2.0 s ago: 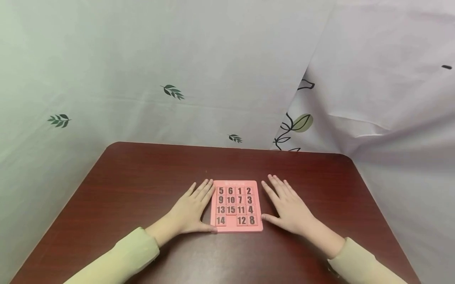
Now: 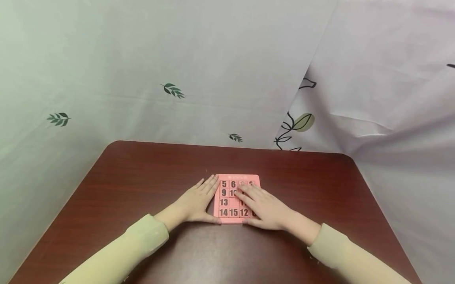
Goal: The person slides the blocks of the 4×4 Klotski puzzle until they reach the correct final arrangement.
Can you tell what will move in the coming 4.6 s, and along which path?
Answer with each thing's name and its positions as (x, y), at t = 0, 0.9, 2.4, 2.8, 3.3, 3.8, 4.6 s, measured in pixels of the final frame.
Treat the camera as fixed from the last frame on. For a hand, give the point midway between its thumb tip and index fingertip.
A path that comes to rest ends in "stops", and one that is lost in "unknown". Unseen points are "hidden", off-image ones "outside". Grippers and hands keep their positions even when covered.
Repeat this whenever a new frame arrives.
right hand: (235, 210) (234, 205) (233, 195) (233, 202) (237, 197) (243, 195) (223, 195)

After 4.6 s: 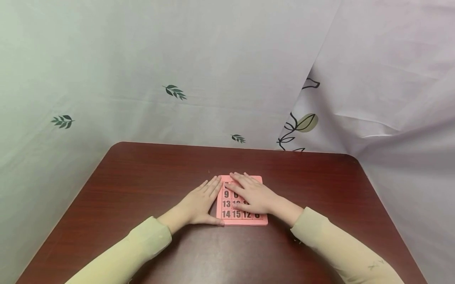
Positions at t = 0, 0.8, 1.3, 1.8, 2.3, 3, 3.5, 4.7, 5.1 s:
right hand: (226, 197) (229, 203) (226, 205) (225, 201) (225, 218) (226, 206) (226, 225) (239, 225) (230, 225)

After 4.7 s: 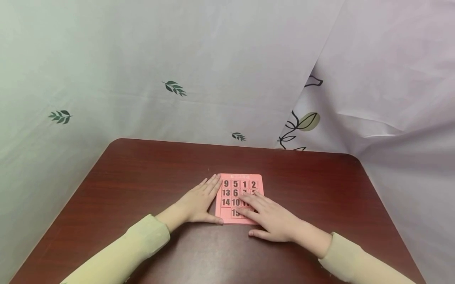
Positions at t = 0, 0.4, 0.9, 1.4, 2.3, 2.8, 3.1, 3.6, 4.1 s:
right hand: (238, 224) (229, 224) (238, 222) (250, 228) (251, 213) (260, 225) (253, 227) (257, 219) (259, 222)

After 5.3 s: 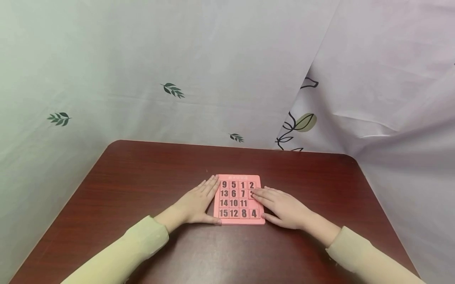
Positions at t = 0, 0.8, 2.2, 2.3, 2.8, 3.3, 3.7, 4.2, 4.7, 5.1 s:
right hand: (254, 208) (255, 204) (250, 202) (248, 200) (244, 199) (251, 199) (239, 197) (233, 198) (236, 198) (243, 199)

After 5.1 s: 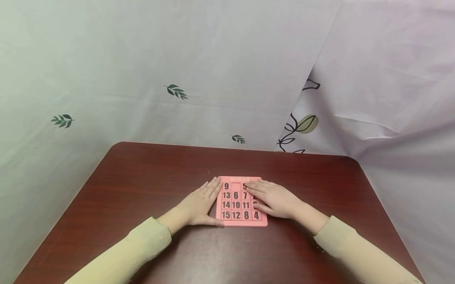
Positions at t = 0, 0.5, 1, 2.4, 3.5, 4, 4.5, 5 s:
right hand: (246, 200) (238, 199) (226, 199) (229, 206) (229, 217) (229, 206) (228, 222) (228, 226)

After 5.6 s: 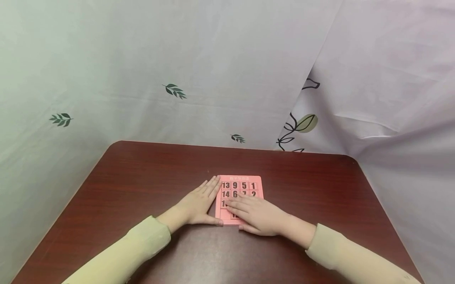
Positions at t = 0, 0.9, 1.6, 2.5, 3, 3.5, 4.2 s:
right hand: (229, 220) (235, 228) (226, 227) (242, 229) (247, 227) (259, 229) (252, 223)

